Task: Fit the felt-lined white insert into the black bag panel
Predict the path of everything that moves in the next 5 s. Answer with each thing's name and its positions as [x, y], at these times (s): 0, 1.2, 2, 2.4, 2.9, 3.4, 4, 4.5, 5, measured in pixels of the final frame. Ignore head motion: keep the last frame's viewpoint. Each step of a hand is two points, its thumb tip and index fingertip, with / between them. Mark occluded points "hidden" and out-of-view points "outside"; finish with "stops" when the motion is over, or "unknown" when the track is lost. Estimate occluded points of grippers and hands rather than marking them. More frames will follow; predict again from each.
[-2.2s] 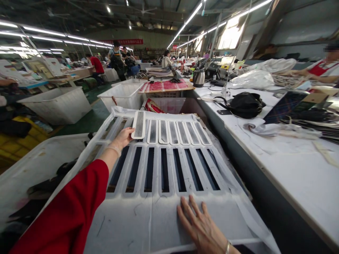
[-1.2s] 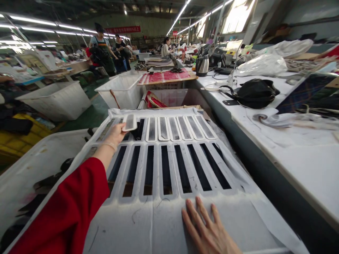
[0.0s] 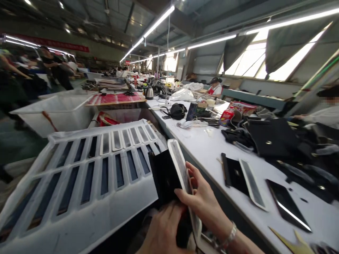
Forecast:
felt-lined white insert: [183, 180] outside outside outside outside outside outside outside outside
black bag panel: [165, 180] outside outside outside outside outside [221, 248] [222, 242] [223, 244]
left hand: outside/[191, 210] [214, 244]/[214, 229] [187, 236]/[198, 233] [187, 237]/[197, 233] [184, 236]/[195, 233] [184, 236]/[192, 230] [185, 235]/[193, 231] [183, 235]/[191, 231] [190, 234]/[197, 231]
right hand: [177, 188]/[184, 164] outside/[297, 253] outside outside outside outside outside outside outside

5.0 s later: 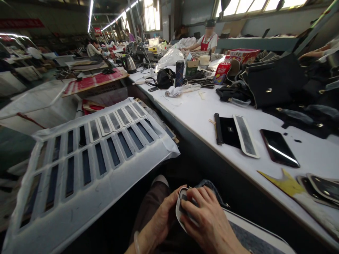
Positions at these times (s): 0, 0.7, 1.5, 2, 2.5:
felt-lined white insert: [228, 229] [228, 227] [234, 237] [226, 226] [233, 226]
black bag panel: [209, 194] [212, 192] [217, 198] [224, 199] [236, 203]
left hand: [178, 192]/[186, 188] [182, 197]/[188, 187] [181, 196]/[183, 178] outside/[284, 241] outside
right hand: [185, 212]/[181, 209] [185, 215]/[182, 212] [233, 218]/[227, 185] [265, 240]/[245, 231] [265, 227]/[251, 228]

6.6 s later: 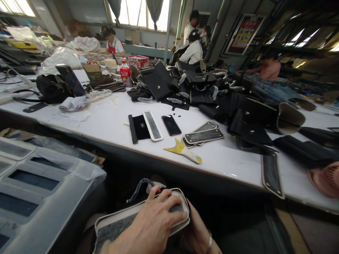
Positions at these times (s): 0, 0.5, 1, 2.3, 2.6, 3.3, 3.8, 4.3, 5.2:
felt-lined white insert: [142, 224] [140, 219] [142, 217] [140, 217] [143, 212] [144, 213] [152, 219] [155, 217] [155, 214]
black bag panel: [137, 195] [136, 194] [140, 192] [138, 193] [143, 190] [143, 191] [172, 239] [174, 235] [175, 237]
left hand: [180, 227]/[188, 220] [175, 222]/[188, 220] [174, 223]/[189, 218] [180, 220]/[185, 214] [181, 220]/[185, 209] [180, 217]/[183, 212] [175, 193]/[185, 189] [175, 190]/[181, 192] [180, 193]/[188, 196]
right hand: [182, 196]/[174, 199] [183, 220]/[189, 217] [186, 217]/[192, 212] [189, 194]/[186, 203] [179, 184]/[171, 192] unknown

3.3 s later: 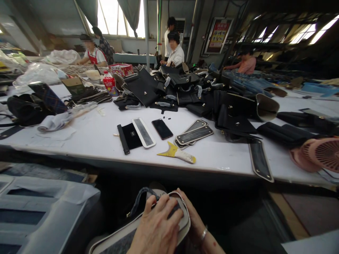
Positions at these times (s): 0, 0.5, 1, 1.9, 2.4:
felt-lined white insert: [142, 229] [152, 234] [155, 231] [155, 227] [154, 231]
black bag panel: [139, 205] [174, 250] [176, 246] [178, 248] [177, 249]
left hand: [179, 224]/[183, 218] [171, 200]/[181, 194] [172, 197]/[179, 197] [177, 198]/[185, 200] [176, 199]/[185, 202]

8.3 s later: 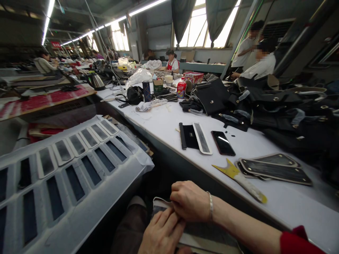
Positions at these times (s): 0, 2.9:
felt-lined white insert: [193, 231] [189, 222]
black bag panel: [156, 210] [189, 201]
left hand: [194, 252]/[187, 217] [205, 222]/[214, 211]
right hand: [175, 204]/[180, 207] [193, 184]/[197, 195]

